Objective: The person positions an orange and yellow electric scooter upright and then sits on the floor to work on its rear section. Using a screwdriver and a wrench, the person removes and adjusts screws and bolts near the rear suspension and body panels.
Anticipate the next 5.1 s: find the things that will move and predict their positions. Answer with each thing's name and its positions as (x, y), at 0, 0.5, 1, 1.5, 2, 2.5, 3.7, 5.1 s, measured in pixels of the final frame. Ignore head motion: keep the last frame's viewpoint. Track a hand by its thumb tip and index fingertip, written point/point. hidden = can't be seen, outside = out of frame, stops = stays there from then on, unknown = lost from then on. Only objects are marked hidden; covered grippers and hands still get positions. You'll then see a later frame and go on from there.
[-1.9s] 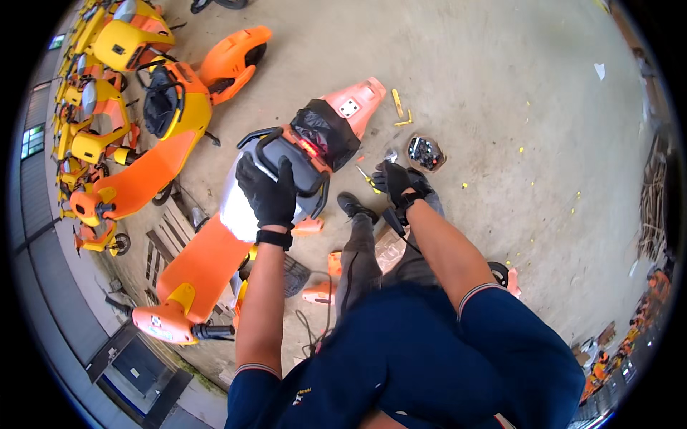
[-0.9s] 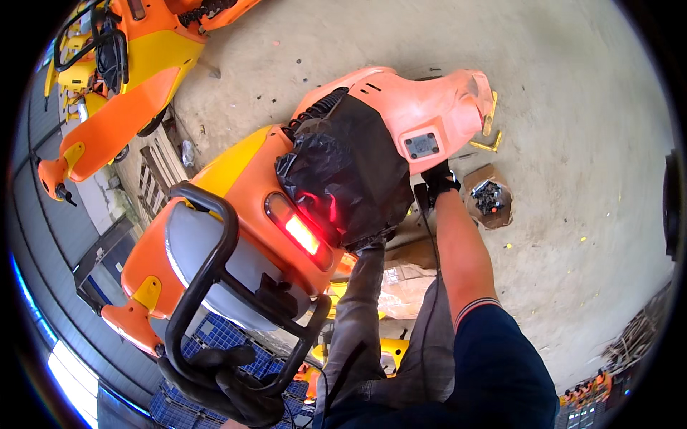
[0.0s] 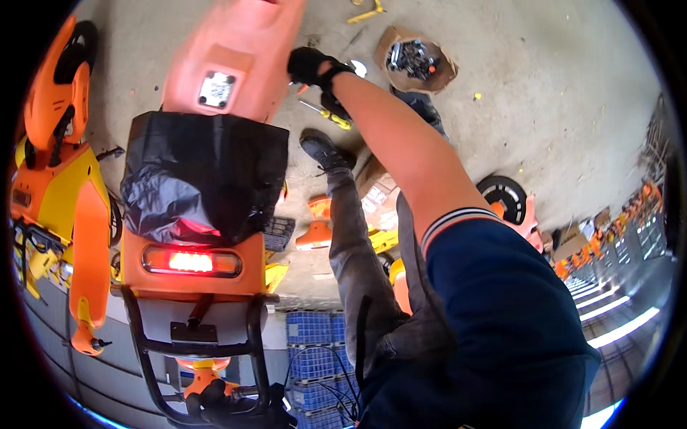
orange and yellow electric scooter: (195, 241) (194, 241) (188, 253) (158, 276) (162, 277) (179, 260) (196, 304) (203, 354)
left hand: (204, 396)/(165, 399) (211, 405)/(171, 411) (206, 406)/(168, 407) (210, 407)/(178, 406) (214, 408)/(177, 409) (213, 403)/(192, 392) (244, 382)/(216, 388) (243, 364)/(247, 363)
right hand: (283, 74)/(287, 73) (282, 71)/(284, 67) (351, 61)/(344, 65) outside/(280, 1) outside/(277, 1) (312, 130)/(319, 127) (326, 125)/(330, 126) (181, 313)/(136, 297)

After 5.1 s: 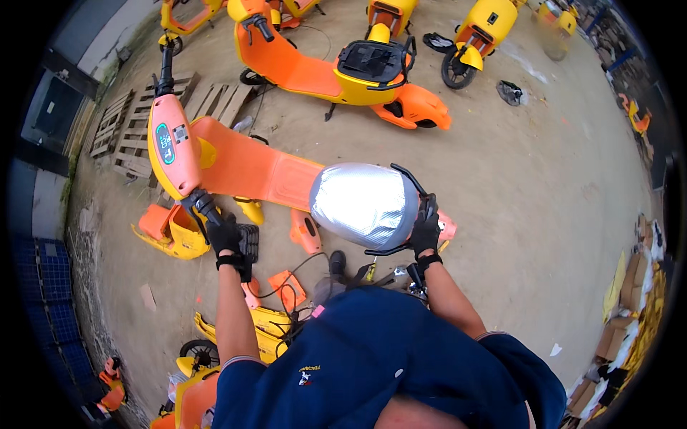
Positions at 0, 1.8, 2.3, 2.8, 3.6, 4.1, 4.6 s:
orange and yellow electric scooter: (306, 188) (317, 195) (318, 200) (312, 197) (287, 189) (283, 191) (280, 188)
left hand: (230, 215)/(220, 220) (171, 224)/(168, 224) (175, 225)/(172, 228) (172, 222)/(169, 223) (176, 217)/(173, 219) (191, 219)/(188, 222) (227, 268)/(230, 264)
right hand: (421, 215)/(431, 200) (442, 187)/(453, 192) (449, 185)/(457, 190) (442, 187)/(450, 193) (398, 190)/(409, 179) (379, 194)/(389, 196) (379, 194)/(386, 199)

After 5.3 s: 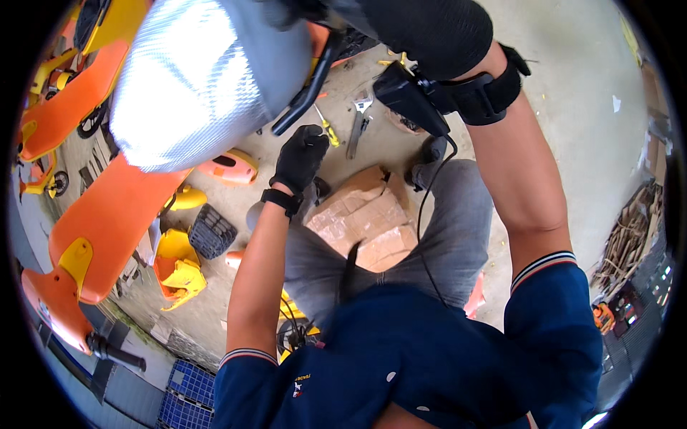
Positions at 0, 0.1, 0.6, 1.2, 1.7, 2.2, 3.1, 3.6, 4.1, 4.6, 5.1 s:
orange and yellow electric scooter: (166, 145) (188, 129) (235, 112) (237, 129) (228, 100) stops
small cardboard box of screws: (406, 120) (406, 120) (406, 120) (406, 120) (406, 120) (422, 109) (440, 105) stops
small black screwdriver tool: hidden hidden (369, 123) (369, 123) (369, 123) (369, 123) hidden hidden (366, 129) (361, 69) (361, 68)
left hand: (323, 142)/(320, 135) (333, 122)/(330, 119) (324, 95)/(320, 92) (307, 108)/(307, 102) (309, 117)/(307, 106) (336, 99)/(334, 90) stops
right hand: outside outside (345, 43)/(336, 35) outside (369, 89)/(370, 84) (383, 99)/(389, 94) (364, 120)/(369, 117) (356, 125)/(356, 122) (368, 128)/(370, 128) (359, 67)/(352, 70) (360, 63)/(349, 69)

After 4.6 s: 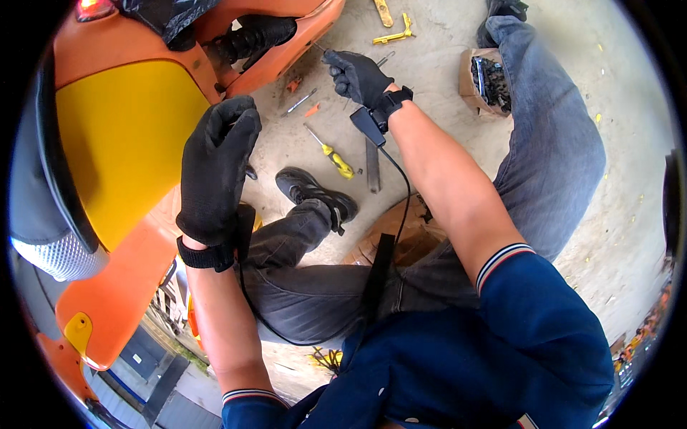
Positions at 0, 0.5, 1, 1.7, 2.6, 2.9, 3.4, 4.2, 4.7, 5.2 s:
small black screwdriver tool: (324, 53) (321, 49) (317, 48) (316, 70) (292, 82) (298, 83) (294, 85) (289, 76) (288, 76) (294, 80)
left hand: (249, 120)/(253, 107) (256, 117)/(258, 106) (260, 118)/(262, 107) (257, 112)/(255, 105) (258, 122)/(258, 111) (262, 123)/(263, 113) (270, 123)/(264, 113) (271, 127)/(269, 115) (272, 127)/(268, 116) (278, 129)/(274, 116)
right hand: (333, 54)/(326, 63) (330, 48)/(317, 62) (325, 49)/(317, 66) (322, 70)/(314, 83) (299, 78)/(286, 93) (301, 78)/(289, 94) (297, 79)/(291, 94) (287, 87)/(292, 93) (300, 72)/(289, 87) (305, 68)/(293, 85)

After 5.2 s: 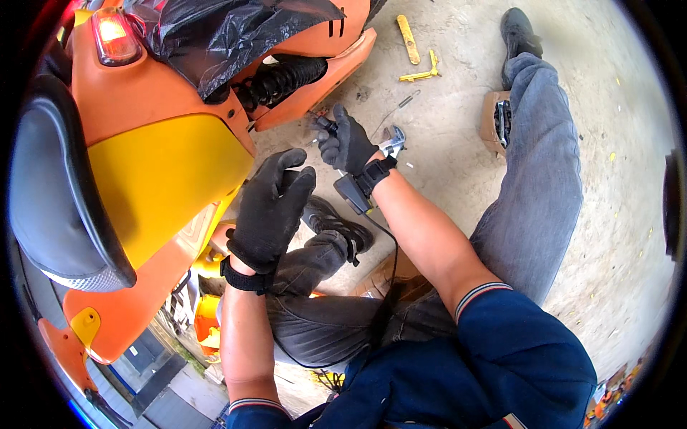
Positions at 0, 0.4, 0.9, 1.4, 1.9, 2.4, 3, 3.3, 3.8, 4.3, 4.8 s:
left hand: (309, 179)/(304, 163) (315, 179)/(310, 161) (316, 180)/(312, 163) (319, 180)/(315, 162) (318, 181)/(315, 163) (319, 182)/(315, 163) (320, 184)/(316, 166) (322, 184)/(316, 166) (323, 184)/(318, 164) (322, 183)/(316, 163) (322, 188)/(313, 169)
right hand: (333, 107)/(321, 123) (324, 113)/(323, 124) (330, 110)/(324, 117) (324, 117)/(323, 117) (324, 116)/(321, 119) (323, 119)/(320, 123) (329, 112)/(324, 118) (324, 119)/(321, 121) stops

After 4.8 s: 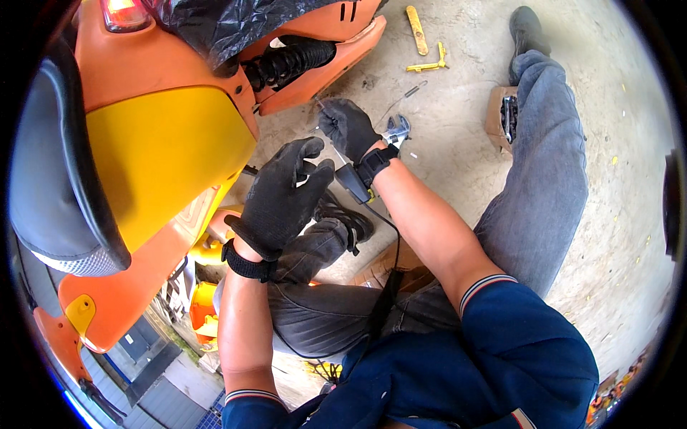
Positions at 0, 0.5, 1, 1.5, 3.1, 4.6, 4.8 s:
small black screwdriver tool: (322, 105) (322, 103) (339, 124) hidden (353, 76) stops
left hand: (328, 173)/(318, 154) (329, 171)/(322, 150) (326, 168)/(316, 146) (295, 148)/(287, 138) (308, 148)/(306, 145) stops
right hand: (329, 106)/(326, 107) (333, 105)/(329, 100) (338, 123)/(331, 112) (306, 137)/(297, 142) (364, 78)/(355, 82) (364, 75)/(349, 83) (364, 76)/(343, 83)

